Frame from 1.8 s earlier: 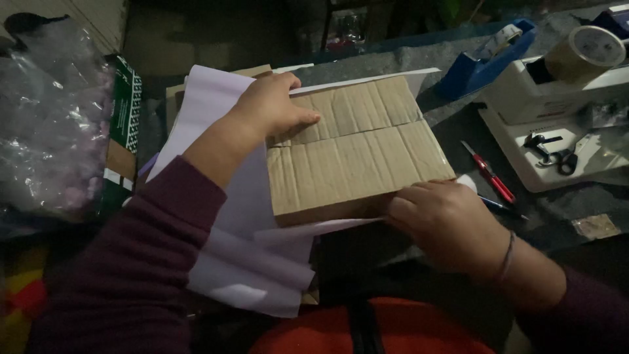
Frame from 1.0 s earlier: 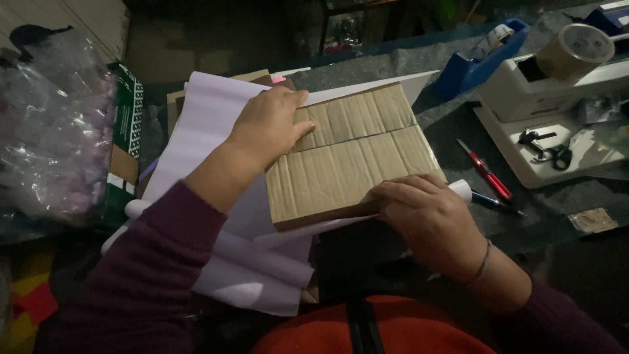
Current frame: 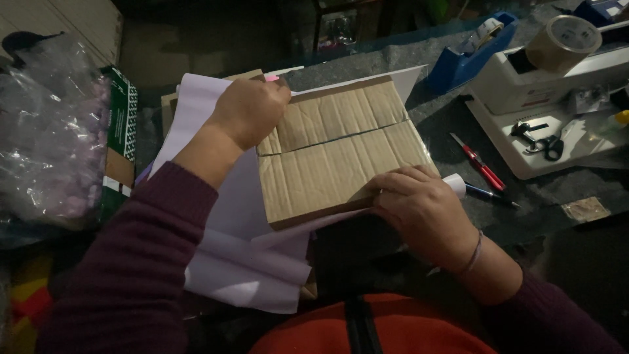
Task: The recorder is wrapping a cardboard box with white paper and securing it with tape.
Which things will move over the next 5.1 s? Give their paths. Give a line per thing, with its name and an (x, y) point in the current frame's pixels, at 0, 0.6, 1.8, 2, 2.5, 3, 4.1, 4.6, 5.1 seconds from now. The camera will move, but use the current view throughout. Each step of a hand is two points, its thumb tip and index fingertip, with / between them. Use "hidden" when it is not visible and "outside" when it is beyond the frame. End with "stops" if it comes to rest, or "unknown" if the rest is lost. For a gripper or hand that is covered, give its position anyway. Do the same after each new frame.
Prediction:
white wrapping paper sheet: (332, 219) (335, 219) (334, 221) (334, 221) (332, 217) (331, 219) (362, 239) (360, 239) (354, 241)
left hand: (269, 102)/(273, 102) (325, 190)/(296, 105) (341, 214)/(322, 122) (344, 210)/(322, 122) (284, 115)/(285, 95) (264, 107)/(272, 98) (261, 101)/(268, 97) (250, 100)/(258, 97) (238, 105)/(249, 102)
right hand: (380, 211)/(371, 209) (375, 208)/(368, 205) (373, 207)/(377, 200) (368, 204)/(368, 189) (369, 199)/(365, 181) (371, 201)/(364, 173) (371, 209)/(374, 150) (373, 206)/(378, 161) (377, 206)/(382, 158)

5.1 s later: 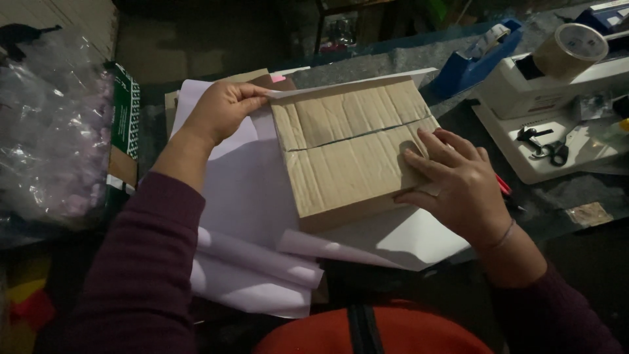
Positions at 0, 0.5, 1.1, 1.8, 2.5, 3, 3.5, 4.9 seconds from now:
brown cardboard box: (356, 150) (362, 148) (367, 146) (366, 151) (368, 152) (363, 153) (366, 156) (370, 159)
white wrapping paper sheet: (374, 239) (377, 237) (377, 238) (384, 238) (388, 238) (386, 246) (387, 244) (388, 238)
left hand: (262, 99)/(272, 97) (315, 96)/(307, 86) (321, 87)/(321, 88) (314, 97)/(307, 103) (312, 95)/(312, 95) (302, 97)/(306, 93) (301, 107)/(303, 100) (317, 133)/(315, 105)
right hand: (401, 204)/(408, 157) (402, 202)/(409, 154) (403, 200)/(408, 153) (408, 199)/(412, 155) (418, 76)/(422, 36) (420, 70)/(415, 71) (417, 78)/(414, 84) (380, 131)/(400, 81)

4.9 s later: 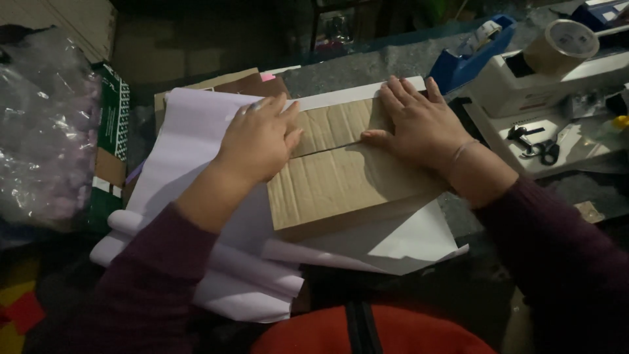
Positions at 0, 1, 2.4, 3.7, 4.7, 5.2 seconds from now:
blue tape dispenser: (473, 55) (473, 55) (463, 41) (421, 69) (413, 65) (413, 65)
left hand: (300, 135)/(298, 107) (338, 133)/(314, 89) (333, 168)/(297, 97) (337, 165)/(305, 93) stops
right hand: (364, 134)/(385, 83) (361, 134)/(383, 84) (431, 61)/(456, 71) (440, 99)/(455, 85) (466, 102)/(470, 85) (463, 106)/(455, 106)

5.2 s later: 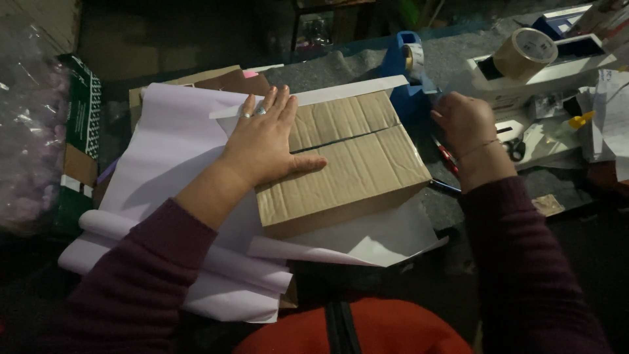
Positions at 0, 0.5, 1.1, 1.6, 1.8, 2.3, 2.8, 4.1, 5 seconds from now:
brown cardboard box: (338, 162) (340, 160) (338, 159) (338, 162) (340, 165) (336, 161) (339, 160) (336, 153) (359, 142)
white wrapping paper sheet: (354, 238) (355, 237) (355, 238) (357, 240) (357, 241) (355, 239) (357, 240) (354, 236) (373, 212)
piece of clear tape: (430, 90) (431, 94) (445, 92) (378, 76) (327, 72) (307, 94) (307, 101) hidden hidden
left hand: (326, 166)/(290, 95) (326, 165)/(291, 95) (326, 164)/(289, 95) (321, 164)/(291, 95) (320, 160)/(291, 94) (325, 165)/(289, 95) (325, 164)/(289, 94) (350, 163)/(319, 91) (366, 245)/(358, 223)
right hand: (439, 109)/(432, 109) (436, 101)/(436, 105) (461, 96)/(458, 97) (383, 89)/(383, 87) (329, 98)/(334, 99) (311, 98)/(322, 100) (310, 107)/(326, 102) (382, 279)/(371, 264) (387, 243)/(381, 231)

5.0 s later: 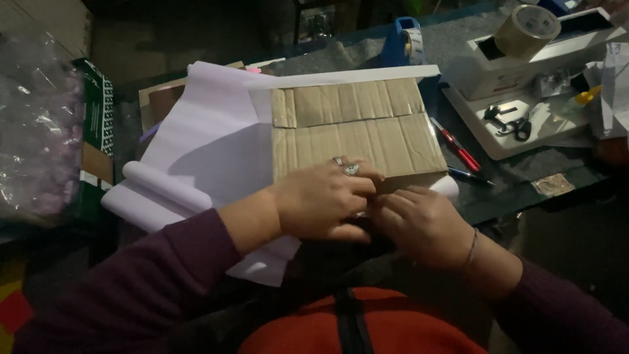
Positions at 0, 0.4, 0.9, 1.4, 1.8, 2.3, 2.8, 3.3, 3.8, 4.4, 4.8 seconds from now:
white wrapping paper sheet: (371, 202) (372, 210) (383, 201) (365, 200) (360, 199) (358, 199) (358, 197) (359, 195) (359, 195) (362, 194) (364, 190)
left hand: (366, 234)/(357, 213) (349, 218)/(342, 218) (350, 217)/(341, 218) (300, 223)/(292, 216) (293, 212)/(286, 210) (291, 208)/(283, 201) (292, 206)/(282, 207) (292, 206)/(287, 199) (285, 204)/(296, 190) (278, 194)/(324, 180) (286, 200)/(328, 183)
right hand: (387, 232)/(380, 220) (399, 218)/(400, 204) (432, 187)/(425, 177) (426, 186)/(432, 182) (428, 183)/(432, 182) (428, 183)/(430, 179) (429, 181)/(441, 187) (432, 184)/(439, 188) (429, 176)/(429, 158) (430, 174)/(426, 164) (430, 173)/(421, 164)

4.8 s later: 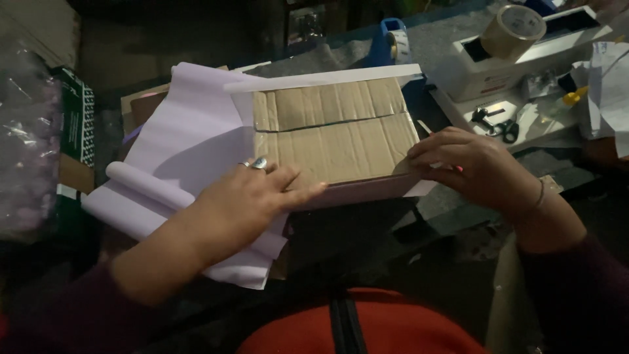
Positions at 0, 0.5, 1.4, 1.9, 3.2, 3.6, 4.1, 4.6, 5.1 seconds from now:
white wrapping paper sheet: (356, 191) (356, 193) (365, 190) (367, 190) (369, 192) (366, 195) (358, 195) (342, 200) (337, 201)
piece of clear tape: hidden hidden hidden hidden (428, 87) (434, 94) (414, 165) (345, 189) (343, 187)
left hand: (277, 200)/(318, 183) (275, 210)/(330, 194) (286, 213)/(333, 194) (286, 211)/(335, 193) (297, 205)/(338, 191) (298, 219)/(341, 192) (293, 216)/(338, 193) (292, 207)/(333, 190) (286, 198)/(320, 173)
right hand: (423, 173)/(413, 164) (431, 167)/(424, 161) (435, 84)/(415, 65) (431, 89)/(426, 95) (432, 89)/(428, 99) (438, 104)/(444, 104) (420, 173)/(421, 177) (360, 203)/(357, 197) (373, 200)/(380, 160)

